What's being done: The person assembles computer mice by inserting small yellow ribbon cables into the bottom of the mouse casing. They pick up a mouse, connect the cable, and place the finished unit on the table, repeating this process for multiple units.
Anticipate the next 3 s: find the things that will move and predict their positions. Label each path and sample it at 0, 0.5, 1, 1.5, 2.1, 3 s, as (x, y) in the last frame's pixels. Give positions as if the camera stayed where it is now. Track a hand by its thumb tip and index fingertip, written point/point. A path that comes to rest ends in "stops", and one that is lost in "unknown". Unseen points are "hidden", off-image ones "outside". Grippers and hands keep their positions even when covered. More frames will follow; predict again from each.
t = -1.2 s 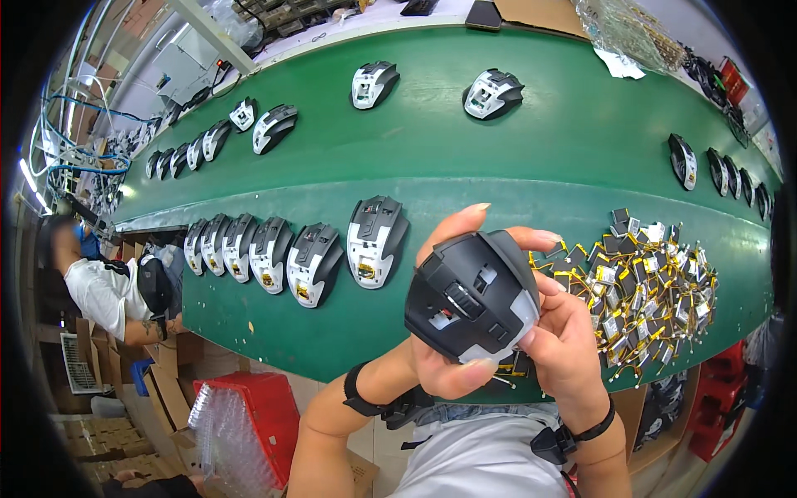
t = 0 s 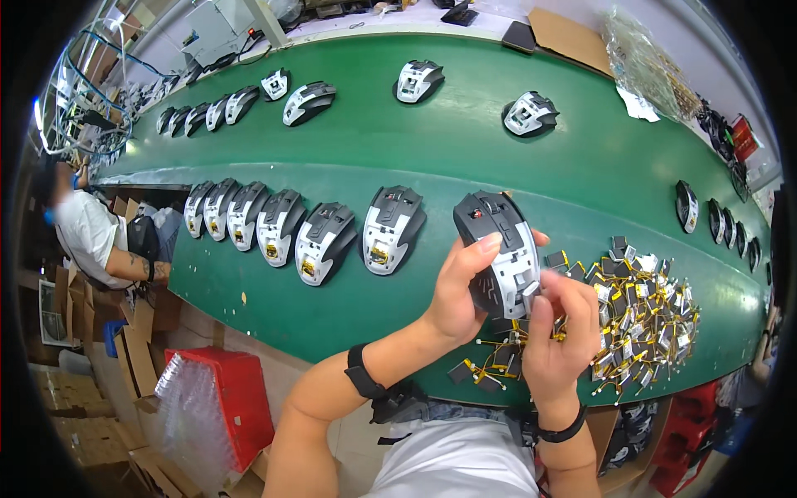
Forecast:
black and silver computer mouse: (498, 253) (499, 253) (508, 258) (515, 267) (479, 244) (525, 225)
small silver battery with yellow tape and wires: (532, 289) (521, 301) (526, 299) (528, 305) (509, 271) hidden
left hand: (489, 237)/(511, 199) (485, 232)/(525, 217) (504, 240)/(538, 234) (511, 247)/(540, 239) (460, 215)/(506, 212) (494, 220)/(517, 194)
right hand: (533, 294)/(548, 263) (525, 321)/(535, 301) (522, 315)/(543, 297) (534, 321)/(546, 313) (515, 312)/(514, 288) (525, 263)/(541, 178)

